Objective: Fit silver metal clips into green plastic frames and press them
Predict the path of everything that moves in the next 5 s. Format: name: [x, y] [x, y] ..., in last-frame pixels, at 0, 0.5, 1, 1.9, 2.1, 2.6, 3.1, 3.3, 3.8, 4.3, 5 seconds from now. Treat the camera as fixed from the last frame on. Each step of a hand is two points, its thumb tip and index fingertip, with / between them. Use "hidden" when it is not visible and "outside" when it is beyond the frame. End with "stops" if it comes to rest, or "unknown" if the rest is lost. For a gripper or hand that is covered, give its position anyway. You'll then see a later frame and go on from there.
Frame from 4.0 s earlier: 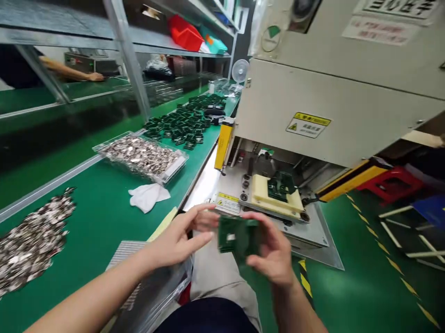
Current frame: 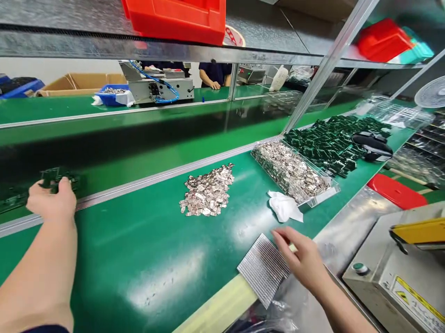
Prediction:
green plastic frame: [54, 179] [175, 252] [191, 252] [314, 267] [316, 268] [315, 270] [317, 273] [317, 275] [334, 299] [316, 267] [313, 264]
left hand: [74, 188]/[57, 186] [174, 262]/[168, 237] [186, 260]/[181, 225] [295, 277]/[280, 245] [294, 279]/[286, 250] [290, 274]/[285, 253] [290, 269]/[282, 253] [289, 269]/[281, 254] [296, 286]/[290, 266] [287, 255]/[276, 237] [286, 255]/[276, 238]
right hand: [276, 235]/[271, 238] [242, 204]/[233, 202] [289, 246]/[278, 242] [310, 274]/[308, 282] [303, 271]/[300, 278] [297, 267]/[300, 282] [298, 270]/[298, 277] [296, 270]/[299, 278] [302, 285]/[305, 293] [291, 279]/[283, 287] [278, 282]/[271, 294]

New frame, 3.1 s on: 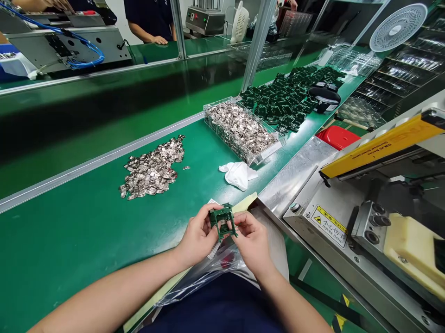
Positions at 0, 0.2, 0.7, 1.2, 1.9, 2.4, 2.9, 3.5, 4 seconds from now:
green plastic frame: [223, 222] [222, 224] [229, 242] [230, 216] [227, 215] [221, 218] [220, 224] [224, 229] hidden
left hand: [224, 222]/[222, 210] [223, 223]/[221, 211] [228, 235]/[225, 220] [224, 211]/[218, 198] [224, 211]/[218, 198] [222, 215]/[219, 201] [222, 220]/[222, 204] [224, 222]/[225, 206] [335, 295]/[354, 265]
right hand: [229, 222]/[231, 227] [226, 222]/[231, 228] [227, 233]/[235, 238] [231, 230]/[228, 237] [225, 234]/[222, 244] [235, 239]/[233, 244] [227, 218]/[226, 224] [231, 218]/[236, 221] outside/[429, 315]

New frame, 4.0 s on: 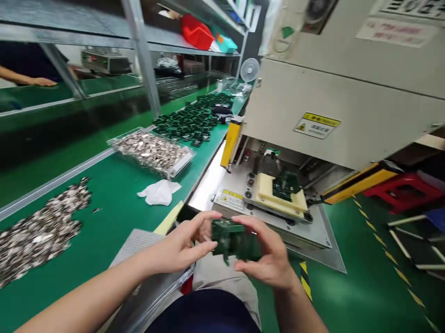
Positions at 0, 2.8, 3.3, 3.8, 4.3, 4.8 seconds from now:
left hand: [214, 241]/[222, 215] [159, 142]/[158, 136] unknown

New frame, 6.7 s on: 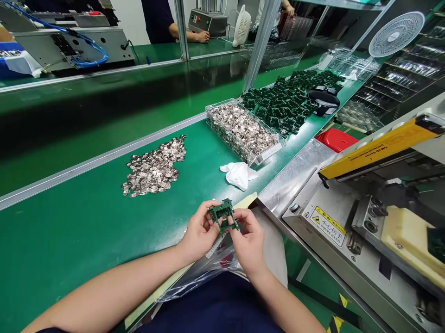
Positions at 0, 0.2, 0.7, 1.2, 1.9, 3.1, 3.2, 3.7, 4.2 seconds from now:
green plastic frame: [224, 217] [223, 218] [226, 229] [225, 214] [230, 204] [237, 215] [237, 215] outside outside
left hand: [225, 220]/[220, 207] [225, 220]/[219, 207] [229, 231]/[223, 217] [230, 218]/[222, 204] [232, 206]/[225, 195] [233, 220]/[234, 204] [234, 220]/[235, 204] [351, 290]/[367, 256] outside
right hand: [230, 219]/[231, 219] [228, 219]/[231, 221] [230, 227]/[234, 233] [246, 235]/[241, 237] [225, 236]/[222, 248] [237, 212]/[245, 222] [237, 214]/[246, 222] outside outside

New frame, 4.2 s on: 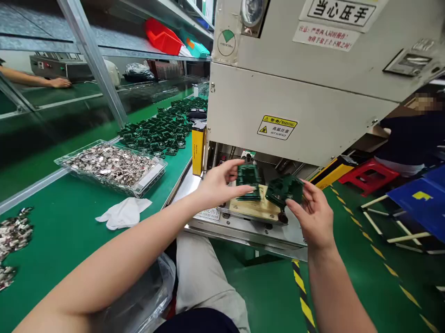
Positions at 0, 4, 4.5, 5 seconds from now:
left hand: [251, 190]/[244, 164] [179, 161]/[179, 151] outside unknown

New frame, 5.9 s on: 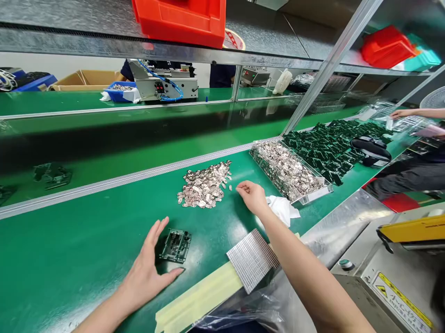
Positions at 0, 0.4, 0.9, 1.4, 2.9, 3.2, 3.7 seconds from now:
green plastic frame: [175, 246] [195, 235] [269, 247] [271, 249] [280, 282] [274, 244] [277, 240]
small silver metal clip: [238, 189] [259, 235] [286, 259] hidden hidden hidden hidden
left hand: [178, 259]/[162, 221] [205, 249]/[196, 224] [283, 266]/[267, 238] [275, 259]/[267, 239] [284, 286]/[275, 261] [284, 252]/[269, 233] [286, 245]/[272, 229]
right hand: [236, 188]/[236, 190] [263, 231]/[262, 233] [287, 261]/[286, 264] [275, 256]/[273, 258] [296, 286]/[298, 290] [284, 276]/[275, 277] [271, 270]/[263, 282]

